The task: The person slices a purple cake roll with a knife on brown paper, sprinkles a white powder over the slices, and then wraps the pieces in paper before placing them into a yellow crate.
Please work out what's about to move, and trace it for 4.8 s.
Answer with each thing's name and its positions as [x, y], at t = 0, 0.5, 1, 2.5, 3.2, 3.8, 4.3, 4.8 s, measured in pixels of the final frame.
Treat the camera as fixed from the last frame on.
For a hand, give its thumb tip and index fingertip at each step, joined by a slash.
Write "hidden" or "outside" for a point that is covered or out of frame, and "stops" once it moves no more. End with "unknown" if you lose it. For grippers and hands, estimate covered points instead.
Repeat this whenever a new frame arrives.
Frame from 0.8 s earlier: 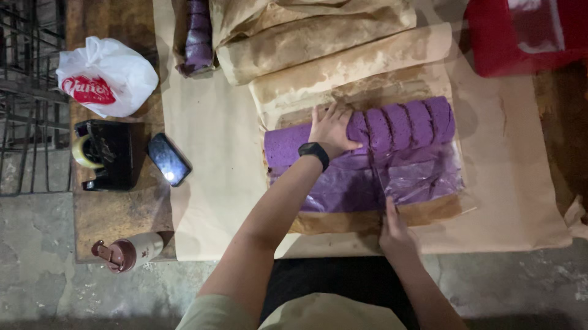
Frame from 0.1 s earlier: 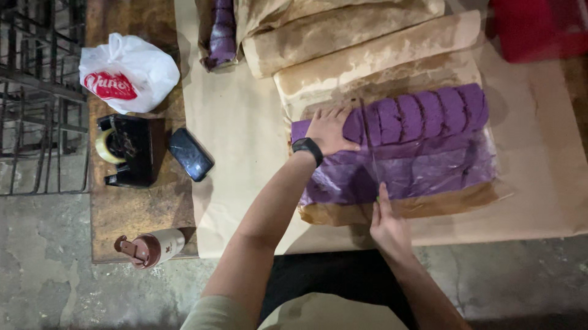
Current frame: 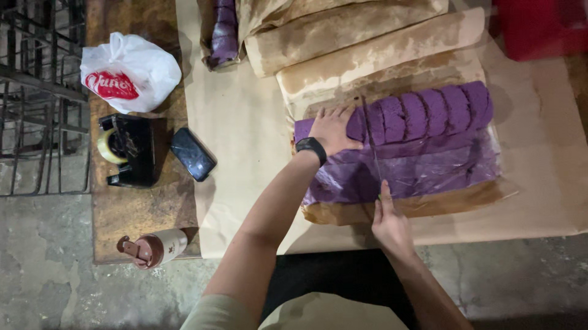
long knife with green handle: [374, 154] [364, 132] [367, 148] [328, 165] [329, 169] [332, 195] [314, 165] [308, 148]
left hand: [361, 148]/[351, 104] [359, 146]/[349, 108] [359, 146]/[348, 107] [305, 159]/[292, 113] [314, 155]/[306, 116] [312, 155]/[302, 109] [302, 157]/[294, 117] [301, 158]/[296, 119]
right hand: [376, 204]/[388, 180] [368, 175]/[375, 153] [372, 184]/[377, 163] [331, 210]/[337, 190] [332, 207]/[339, 187] [340, 241]/[345, 216] [316, 214]/[324, 193] [310, 188]/[318, 167]

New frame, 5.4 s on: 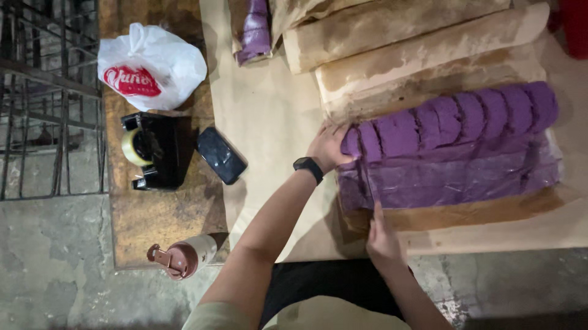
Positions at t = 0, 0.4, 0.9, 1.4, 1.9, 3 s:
long knife with green handle: [369, 182] [375, 201] [417, 162] [407, 141] [413, 159] [507, 198]
left hand: [356, 155]/[350, 119] [357, 154]/[347, 119] [404, 153]/[387, 101] [399, 147]/[390, 107] [402, 148]/[391, 111] [393, 113]/[415, 124]
right hand: [370, 218]/[378, 194] [386, 250]/[387, 228] [423, 213]/[432, 189] [413, 190]/[423, 166] [418, 196]/[424, 171] [520, 241]/[532, 216]

